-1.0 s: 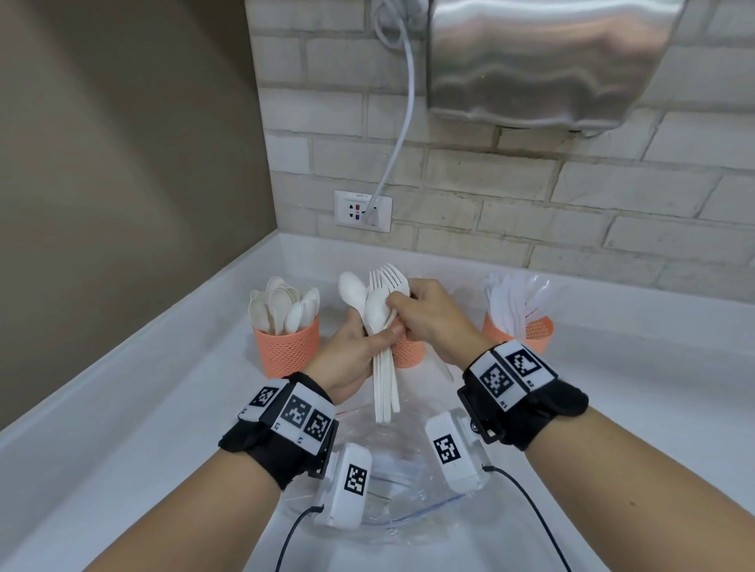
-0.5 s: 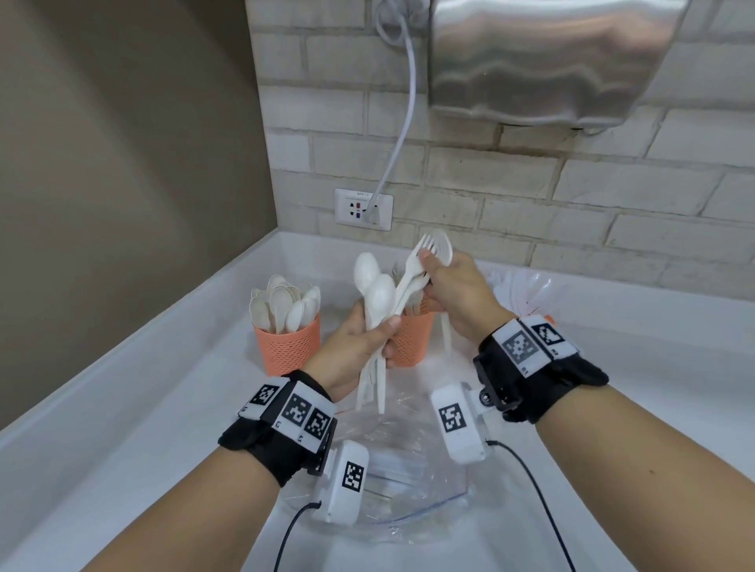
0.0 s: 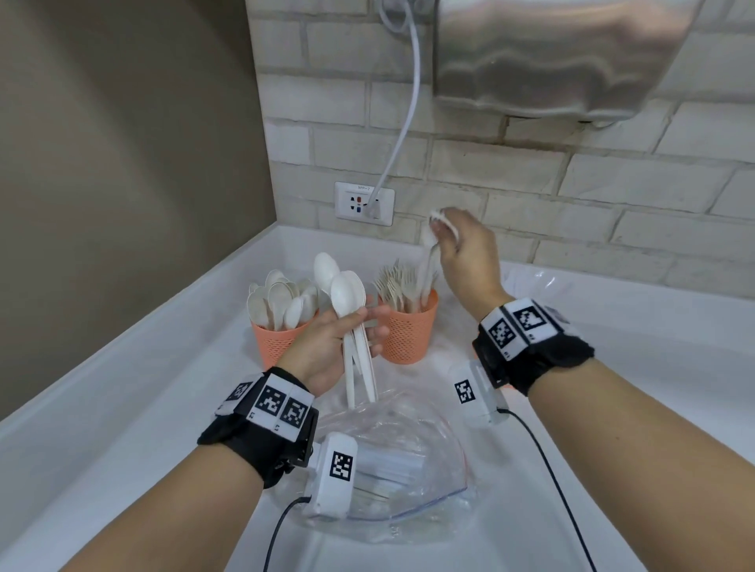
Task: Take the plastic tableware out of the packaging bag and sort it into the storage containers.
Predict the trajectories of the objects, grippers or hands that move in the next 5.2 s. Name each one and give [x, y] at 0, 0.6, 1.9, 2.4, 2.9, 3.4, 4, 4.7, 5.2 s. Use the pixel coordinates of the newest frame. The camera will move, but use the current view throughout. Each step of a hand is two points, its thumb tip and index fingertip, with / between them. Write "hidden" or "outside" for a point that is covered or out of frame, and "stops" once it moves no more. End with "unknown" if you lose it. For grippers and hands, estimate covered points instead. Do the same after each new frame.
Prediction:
clear zip bag: [395, 466] [395, 466] [395, 466] [395, 466] [395, 466] [395, 466] [395, 466] [367, 433] [393, 423]
bunch of white plastic spoons: [352, 324] [354, 327] [360, 287] [352, 248] [333, 287] [315, 310] hidden hidden hidden
small bunch of white plastic forks: [427, 262] [424, 292] hidden hidden hidden hidden hidden hidden hidden
bunch of white plastic knives: hidden hidden hidden hidden hidden hidden [363, 464] [374, 446] [448, 396]
left hand: [368, 307]/[379, 299] [368, 302]/[380, 293] [311, 262]/[319, 266] [309, 304]/[278, 277] [325, 343]/[275, 270] [331, 335]/[271, 262] [324, 326]/[308, 310] [325, 409]/[343, 366] [338, 411]/[380, 376]
right hand: [435, 218]/[432, 215] [457, 204]/[446, 207] [337, 288]/[334, 285] [321, 231]/[326, 247] [296, 275]/[322, 255] [315, 259]/[315, 239] [337, 374]/[331, 386] [388, 482]/[378, 435] [416, 414]/[421, 389]

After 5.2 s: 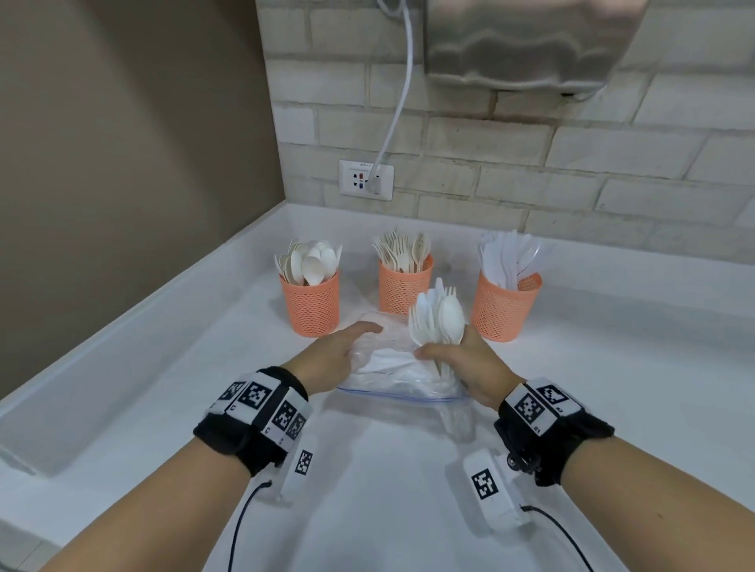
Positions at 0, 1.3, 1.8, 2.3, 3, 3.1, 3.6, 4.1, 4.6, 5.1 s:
clear zip bag: [393, 368] [415, 374] stops
bunch of white plastic knives: [439, 336] [418, 320] [421, 309] [440, 312] [463, 305] [483, 278] [552, 180] [510, 262] hidden hidden
bunch of white plastic forks: [427, 336] [392, 302] [382, 295] [394, 292] [400, 283] [398, 280] [399, 268] [400, 273] [405, 271] [409, 261]
single white plastic spoon: [451, 334] [399, 299] [387, 291] [403, 286] [411, 282] [406, 278] [408, 267] [408, 269] [419, 272] [401, 270]
left hand: [344, 352]/[381, 325] [429, 316]/[442, 309] [426, 294]/[440, 297] [432, 285]/[437, 290] [435, 282]/[433, 289] [427, 274]/[425, 280] [427, 256]/[435, 270] [426, 259]/[434, 271] [429, 269]/[442, 270] [431, 300]/[423, 259]
right hand: [412, 354]/[417, 334] [414, 290]/[400, 301] [412, 313]/[405, 280] [421, 305]/[411, 288] [439, 304]/[433, 303] [463, 279]/[461, 270] [527, 201]/[541, 193] [503, 246]/[504, 240] [417, 246]/[425, 237] [401, 262]/[397, 265]

